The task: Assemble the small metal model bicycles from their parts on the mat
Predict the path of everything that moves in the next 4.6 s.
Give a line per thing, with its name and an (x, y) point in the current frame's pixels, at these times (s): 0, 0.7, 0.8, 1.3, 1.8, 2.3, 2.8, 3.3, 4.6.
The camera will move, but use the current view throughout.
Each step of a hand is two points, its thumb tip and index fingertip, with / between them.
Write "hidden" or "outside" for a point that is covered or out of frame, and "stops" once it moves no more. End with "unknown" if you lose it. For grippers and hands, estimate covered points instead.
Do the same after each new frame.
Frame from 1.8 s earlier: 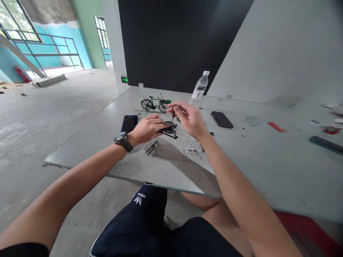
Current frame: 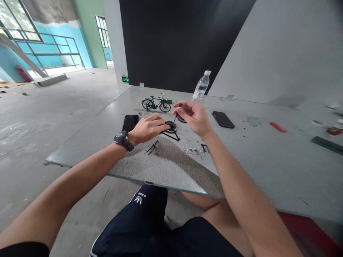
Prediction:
black model bicycle frame: (170, 133) (171, 135) (171, 135) (171, 134) (159, 115) stops
left hand: (163, 126)/(169, 127) (163, 127)/(170, 129) (163, 127)/(170, 129) (163, 126)/(170, 127) (167, 119)/(161, 113) (166, 119)/(160, 114) (164, 117)/(160, 114) (165, 117)/(161, 112) (167, 121)/(164, 116)
right hand: (176, 108)/(173, 107) (174, 115)/(176, 115) (174, 115)/(178, 115) (176, 112)/(180, 113) (172, 112)/(170, 116) (168, 116)/(171, 121) (165, 119)/(169, 121) (165, 120)/(167, 123) (167, 122)/(168, 108)

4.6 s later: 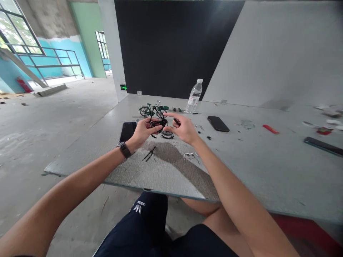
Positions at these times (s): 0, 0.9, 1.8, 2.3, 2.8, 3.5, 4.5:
black model bicycle frame: (157, 121) (162, 125) (166, 136) (166, 136) (166, 136) (158, 123) (156, 121)
left hand: (163, 127)/(160, 122) (157, 128)/(163, 124) (160, 133)/(167, 132) (159, 132)/(166, 131) (159, 133)/(167, 133) (164, 128)/(164, 122) (162, 127)/(159, 114)
right hand: (163, 128)/(164, 115) (180, 107)/(174, 112) (173, 113)/(167, 115) (174, 113)/(170, 116) (173, 114)/(172, 118) (175, 112)/(170, 117) (165, 122)/(165, 126)

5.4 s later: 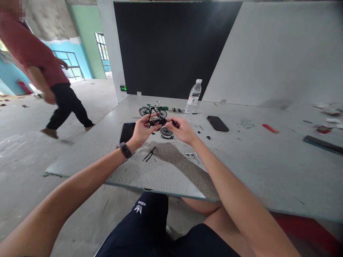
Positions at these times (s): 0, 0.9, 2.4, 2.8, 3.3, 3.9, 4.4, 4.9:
small screwdriver: (175, 124) (172, 125) (193, 116) (208, 124) hidden hidden hidden hidden
left hand: (162, 126)/(158, 114) (159, 122)/(156, 113) stops
right hand: (165, 124)/(164, 125) (159, 125)/(164, 128) (193, 117)/(191, 118) (206, 125)/(205, 125) unknown

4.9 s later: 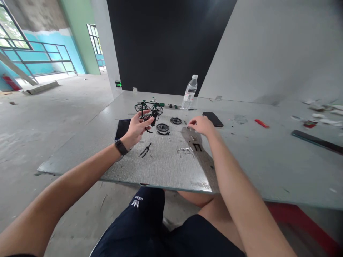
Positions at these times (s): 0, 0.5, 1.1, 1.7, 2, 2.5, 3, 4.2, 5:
black spoked model wheel: (176, 121) (176, 121) (175, 121) (175, 127) (175, 127) (175, 127) (175, 127) (175, 127) (167, 122)
right hand: (189, 125)/(189, 127) (186, 126)/(187, 127) (175, 122)/(176, 123) (178, 121)/(179, 122) (179, 121)/(178, 124) (175, 124)/(174, 127) (175, 124)/(175, 127) (174, 125)/(174, 122) (162, 120)/(165, 115)

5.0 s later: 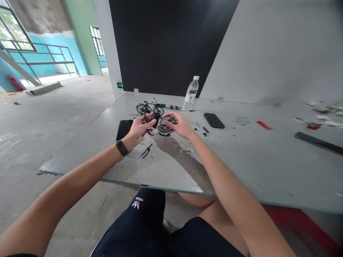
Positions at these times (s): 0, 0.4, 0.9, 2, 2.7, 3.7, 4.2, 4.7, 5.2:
black model bicycle frame: (152, 117) (153, 119) (153, 119) (152, 118) (152, 119) (153, 118) (157, 114) (160, 112) (161, 112)
left hand: (156, 120)/(154, 114) (156, 121)/(155, 115) (157, 122)/(155, 117) (156, 122)/(154, 114) (155, 121)/(154, 115) (157, 120)/(155, 116) (162, 116)/(159, 114) (165, 114)/(162, 112) (167, 116)/(164, 113)
right hand: (163, 121)/(166, 116) (162, 119)/(160, 114) (158, 122)/(158, 118) (157, 120)/(159, 120) (159, 121)/(159, 118) (158, 124)/(158, 120) (160, 122)/(164, 116) (163, 119)/(166, 113) (164, 120)/(167, 113)

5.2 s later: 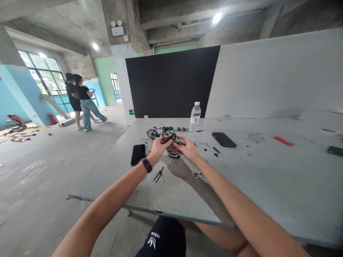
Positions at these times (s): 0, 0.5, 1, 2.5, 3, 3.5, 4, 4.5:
black model bicycle frame: (168, 137) (168, 137) (167, 139) (166, 139) (166, 139) (166, 142) stops
left hand: (174, 140)/(171, 137) (175, 143)/(172, 140) (175, 142)/(173, 142) (173, 142)/(172, 141) (172, 142)/(172, 142) (172, 143)/(171, 143) (172, 145)/(173, 143) (171, 148)/(173, 144)

